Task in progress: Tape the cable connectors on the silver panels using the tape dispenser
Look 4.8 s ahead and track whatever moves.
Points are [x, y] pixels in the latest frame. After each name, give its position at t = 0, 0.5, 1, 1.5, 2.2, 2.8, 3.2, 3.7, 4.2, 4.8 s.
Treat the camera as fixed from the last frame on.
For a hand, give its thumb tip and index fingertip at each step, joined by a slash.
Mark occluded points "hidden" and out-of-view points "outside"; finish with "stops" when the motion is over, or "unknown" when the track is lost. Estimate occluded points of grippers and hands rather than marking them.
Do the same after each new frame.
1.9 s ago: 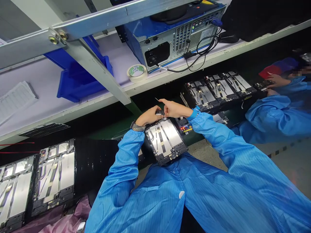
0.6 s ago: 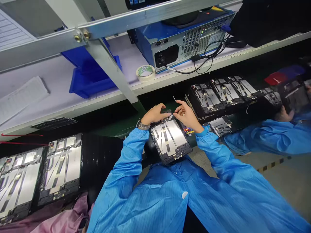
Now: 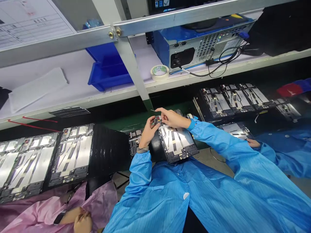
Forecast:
small strip of tape: [153, 111] [151, 115] [160, 117] [161, 120] stops
left hand: [159, 123]/[156, 117] [159, 123]/[156, 116] [160, 123]/[157, 115] [160, 124]/[158, 114] [160, 124]/[158, 115] [160, 124]/[159, 116] [160, 124]/[159, 117] [160, 124]/[160, 119] [160, 124]/[160, 120] [159, 124]/[161, 122]
right hand: [164, 121]/[155, 112] [163, 121]/[153, 116] [166, 124]/[162, 119] [168, 127]/[164, 124] [169, 125]/[164, 124] [169, 126]/[163, 124] [170, 125]/[164, 123] [169, 125]/[163, 123] [170, 124]/[164, 123] [167, 132]/[162, 126]

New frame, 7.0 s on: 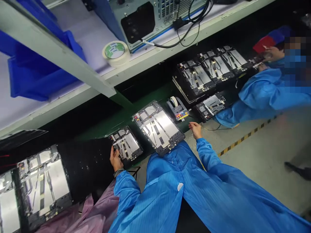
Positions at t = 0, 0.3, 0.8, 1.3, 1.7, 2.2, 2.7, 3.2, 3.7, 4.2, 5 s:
small strip of tape: hidden [183, 120] [186, 120] [190, 95] [152, 82] [148, 95] [145, 94] [145, 95] [144, 92] [156, 84] [132, 116]
left hand: [119, 148]/[114, 146] [119, 147]/[114, 146] [137, 120]/[135, 114] [158, 107]/[155, 100] [158, 109]/[154, 100] [157, 110]/[155, 101] [156, 110]/[155, 101] [157, 110]/[155, 102] [157, 109]/[156, 102] [159, 111]/[155, 102] [137, 122]/[132, 114]
right hand: [190, 122]/[190, 123] [184, 119]/[185, 121] [182, 119]/[187, 121] [183, 106]/[189, 98] [158, 106]/[152, 86] [160, 108]/[151, 98] [158, 107]/[147, 98] [158, 108]/[147, 96] [158, 110]/[146, 94] [157, 102]/[157, 86] [146, 123]/[134, 117]

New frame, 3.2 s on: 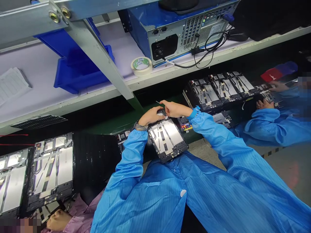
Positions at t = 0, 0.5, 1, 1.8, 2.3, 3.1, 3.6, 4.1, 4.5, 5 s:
small strip of tape: [157, 102] [157, 100] [168, 95] [143, 119] [140, 119] [140, 115] [146, 123] stops
left hand: [165, 117]/[165, 110] [166, 117]/[165, 110] [168, 118]/[164, 110] [146, 125]/[142, 118] [147, 127]/[143, 118] [148, 125]/[143, 118] [148, 126]/[144, 118] [148, 126]/[146, 120] [148, 127]/[149, 124] [148, 127]/[149, 124]
right hand: [167, 116]/[159, 104] [166, 118]/[158, 102] [167, 110]/[168, 96] [154, 127]/[144, 120] [152, 125]/[142, 119] [153, 123]/[142, 116] [155, 130]/[151, 126] [153, 128]/[150, 128] [154, 127]/[150, 126] [158, 128]/[149, 125]

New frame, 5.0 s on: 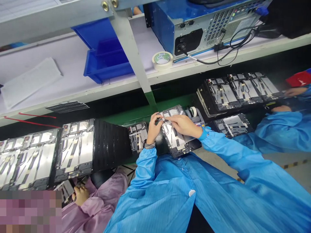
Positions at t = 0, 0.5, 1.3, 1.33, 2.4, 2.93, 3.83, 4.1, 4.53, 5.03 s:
silver panel with black frame: [179, 133] [179, 133] [176, 131] [175, 131] [77, 147] stops
left hand: [162, 121]/[163, 118] [163, 120]/[163, 118] [167, 137]/[159, 126] [165, 137]/[157, 126] [131, 142]/[128, 139] [125, 150]/[135, 146] unknown
right hand: [172, 123]/[164, 119] [172, 121]/[164, 120] [191, 136]/[190, 127] [190, 136]/[188, 127] [205, 136]/[204, 137] unknown

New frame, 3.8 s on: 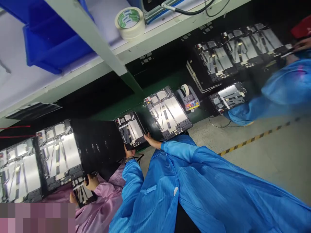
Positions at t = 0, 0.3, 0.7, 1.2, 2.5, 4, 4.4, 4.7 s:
small strip of tape: hidden hidden [194, 111] [194, 110] [172, 58] [151, 87] [138, 93] [135, 96]
right hand: [143, 137]/[148, 135] [184, 156]/[179, 156] [194, 109]/[196, 112] [194, 109]/[196, 111] [173, 84]/[170, 63] [159, 104]/[153, 89] [154, 100]/[141, 93] [153, 101]/[139, 95]

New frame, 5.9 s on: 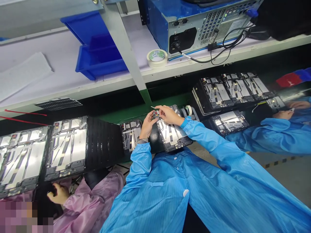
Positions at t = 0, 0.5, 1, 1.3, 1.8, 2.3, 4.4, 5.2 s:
small strip of tape: [153, 107] [157, 106] [158, 115] [158, 114] [158, 114] [157, 115] hidden hidden
left hand: [157, 118]/[155, 110] [158, 117]/[155, 109] [158, 118]/[155, 108] [158, 119]/[157, 113] [156, 119]/[159, 116] [157, 119]/[159, 115] unknown
right hand: [161, 115]/[154, 109] [162, 116]/[158, 109] [162, 123]/[161, 119] [162, 119]/[160, 118] [163, 117]/[160, 117] [166, 119]/[158, 116] [140, 161]/[138, 150] [194, 129]/[195, 130]

